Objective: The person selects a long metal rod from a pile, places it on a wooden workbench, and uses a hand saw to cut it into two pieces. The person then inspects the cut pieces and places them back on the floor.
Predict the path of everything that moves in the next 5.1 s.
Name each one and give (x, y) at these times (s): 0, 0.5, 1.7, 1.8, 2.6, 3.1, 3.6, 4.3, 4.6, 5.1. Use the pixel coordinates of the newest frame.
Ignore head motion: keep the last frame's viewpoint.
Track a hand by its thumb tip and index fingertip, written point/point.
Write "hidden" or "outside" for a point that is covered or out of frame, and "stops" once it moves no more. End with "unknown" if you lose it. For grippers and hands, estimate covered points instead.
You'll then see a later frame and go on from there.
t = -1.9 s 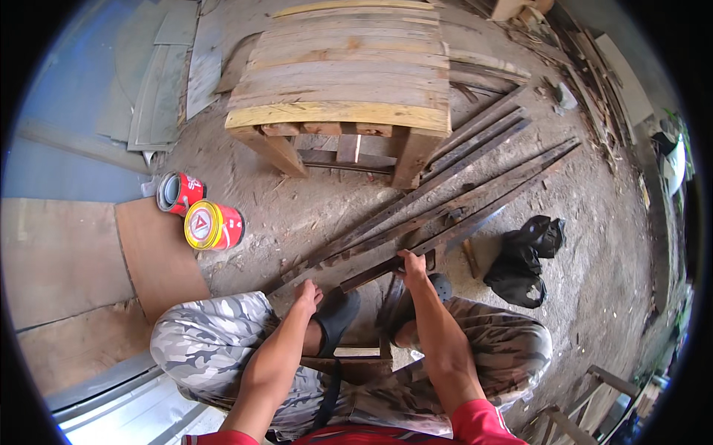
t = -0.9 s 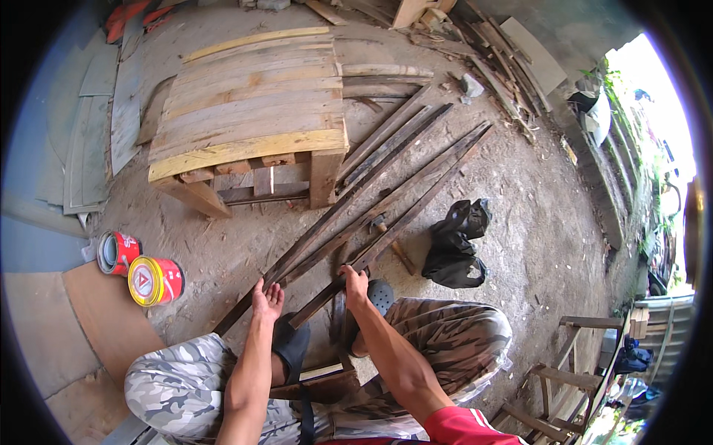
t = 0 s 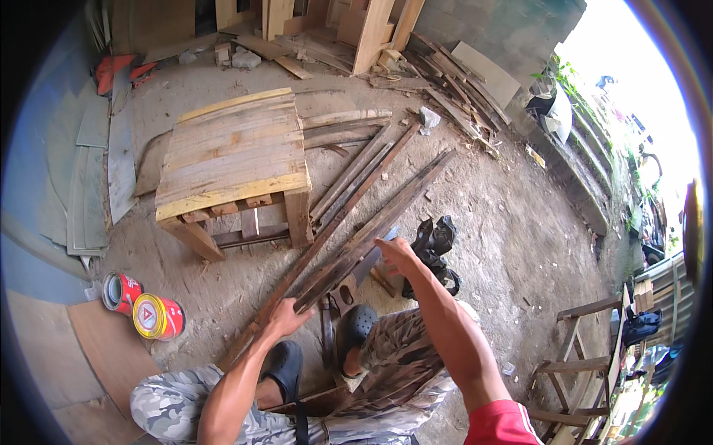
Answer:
long dark wooden strip: (379, 226) (362, 227) (366, 219) (361, 220) (329, 222) (316, 232) (314, 236) (324, 216) (333, 211) (341, 198)
left hand: (316, 313)/(300, 310) (248, 324)/(233, 316) (196, 311)/(186, 299) (196, 312)/(186, 300) (167, 297)/(170, 297) (154, 302)/(166, 295) (148, 301)/(160, 297) (156, 299)/(167, 302) (167, 303)/(177, 305) (179, 296)/(186, 299)
right hand: (374, 241)/(382, 254) (412, 201)/(408, 212) (417, 193)/(420, 192) (414, 193)/(416, 193) (429, 182)/(424, 183) (428, 181)/(424, 182) (417, 188)/(416, 192) (398, 174)/(395, 174) (388, 176)/(383, 175) (384, 171)/(383, 173)

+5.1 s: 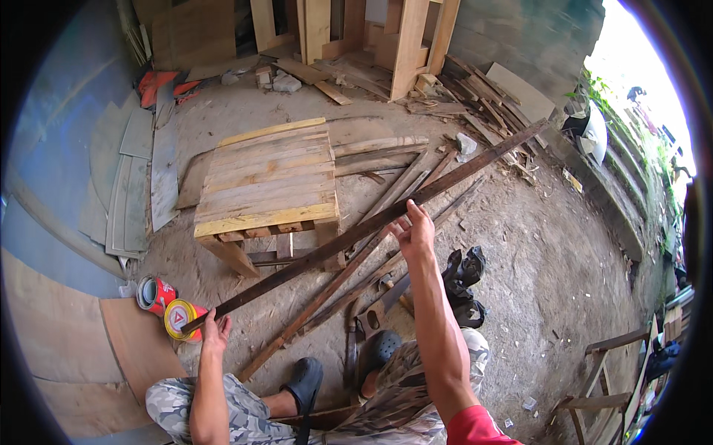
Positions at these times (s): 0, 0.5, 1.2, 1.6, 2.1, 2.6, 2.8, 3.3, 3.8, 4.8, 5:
long dark wooden strip: (370, 226) (343, 214) (342, 198) (328, 195) (300, 199) (286, 203) (289, 202) (261, 220) (265, 214) stops
small slatted wooden workbench: (270, 181) (270, 181) (270, 181) (270, 181) (270, 181) (270, 182) (266, 183) (224, 205) (228, 201) stops
left hand: (211, 306)/(218, 309) (159, 248)/(166, 243) (263, 238)/(247, 212) (209, 231)/(204, 241) (191, 211)/(210, 218) (202, 198)/(221, 206) (199, 207)/(216, 216) (162, 238)/(177, 247) (183, 233)/(153, 229) (204, 250)/(197, 235) (202, 249)/(194, 235)
right hand: (411, 202)/(410, 202) (414, 204)/(405, 203) (400, 196)/(399, 199) (386, 184)/(382, 188) (369, 183)/(365, 187) (368, 185)/(363, 192) (362, 181)/(353, 189) (314, 193)/(307, 207) (319, 193)/(322, 194) (328, 196)/(328, 198) (327, 198)/(328, 200)

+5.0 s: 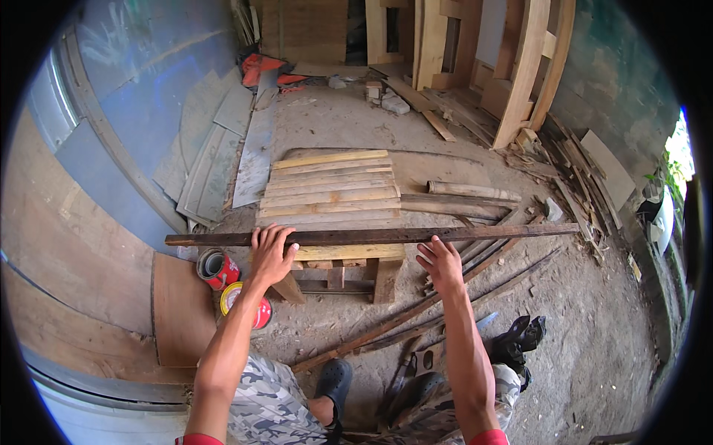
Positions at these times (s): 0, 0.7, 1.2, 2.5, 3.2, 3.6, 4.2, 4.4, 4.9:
long dark wooden strip: (373, 236) (364, 235) (357, 236) (368, 240) (368, 244) (393, 231) (385, 232) (387, 234) (398, 233)
left hand: (295, 246)/(290, 230) (271, 231)/(250, 215) (206, 239)/(177, 250) (180, 257)/(181, 262) (200, 249)/(196, 247) (266, 237)/(243, 218) (273, 237)/(245, 223) (274, 238)/(244, 223) (274, 240)/(248, 214)
right hand: (435, 236)/(433, 238) (454, 233)/(450, 234) (445, 234)/(444, 234) (450, 228)/(448, 228) (474, 232)/(471, 229) (475, 223)/(472, 222) (470, 221)/(472, 225) stops

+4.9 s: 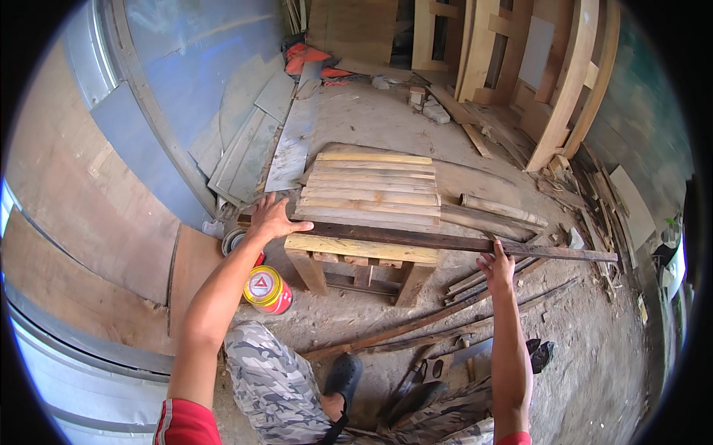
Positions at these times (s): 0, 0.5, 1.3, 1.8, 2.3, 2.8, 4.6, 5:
left hand: (311, 230)/(286, 200) (310, 225)/(314, 212) (377, 233)/(334, 203) (376, 235)/(349, 194) (375, 230)/(383, 217) (460, 237)/(419, 209) (461, 257)/(425, 214) (464, 249)/(416, 209)
right hand: (496, 239)/(500, 244) (494, 238)/(497, 245) (473, 240)/(477, 246) (471, 242)/(475, 247) (468, 241)/(471, 246) (478, 241)/(470, 247) (476, 256)/(471, 260) (479, 247)/(476, 250)

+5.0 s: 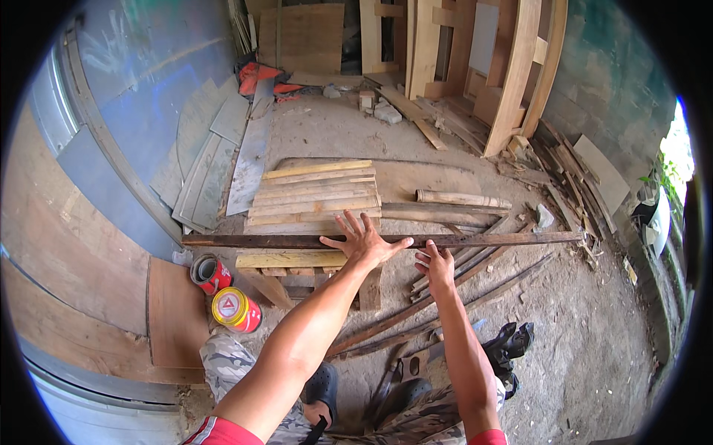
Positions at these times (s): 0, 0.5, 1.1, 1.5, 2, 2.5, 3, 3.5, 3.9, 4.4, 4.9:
long dark wooden strip: (384, 241) (384, 239) (378, 239) (375, 239) (362, 241) (363, 241) (361, 242) (358, 244) (362, 243) (374, 242) (376, 242)
left hand: (411, 245)/(360, 213) (342, 230)/(332, 207) (321, 239)/(314, 213) (322, 243)/(279, 212) (252, 234)/(245, 216) (249, 241)/(240, 231) (240, 248)/(208, 217) (241, 248)/(217, 222) (241, 246)/(219, 215) (243, 240)/(243, 229) (263, 233)/(248, 221)

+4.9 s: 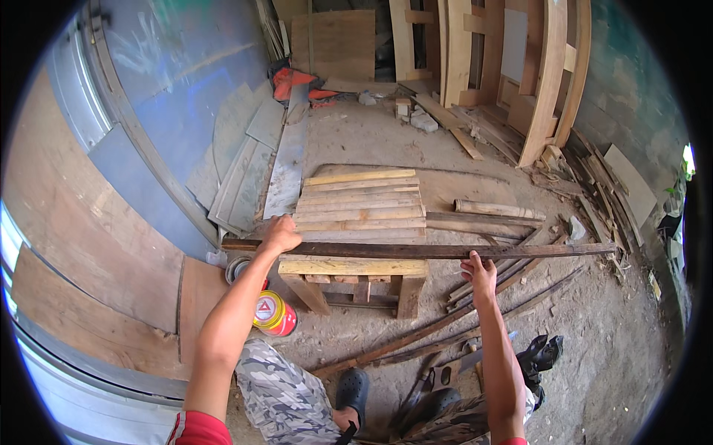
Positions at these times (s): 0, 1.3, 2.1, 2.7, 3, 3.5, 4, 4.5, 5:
long dark wooden strip: (421, 251) (438, 251) (439, 249) (448, 251) (446, 248) (441, 250) (444, 252) (434, 253) (429, 251)
hand saw: (465, 363) (465, 363) (465, 363) (465, 363) (465, 363) (465, 363) (482, 362) (474, 362) (510, 360)
left hand: (307, 238)/(291, 226) (364, 248)/(368, 241) (441, 243)/(393, 215) (453, 259)/(410, 223) (436, 253)/(423, 227) (428, 255)/(408, 242) (435, 255)/(414, 243) (431, 255)/(427, 230) (438, 254)/(435, 240)
right hand: (474, 251)/(473, 256) (467, 250)/(465, 256) (465, 250)/(463, 256) (464, 250)/(462, 256) (448, 247)/(448, 252) (448, 251)/(443, 261) (447, 366)/(453, 370) (434, 377)/(449, 377) (503, 366)/(501, 367)

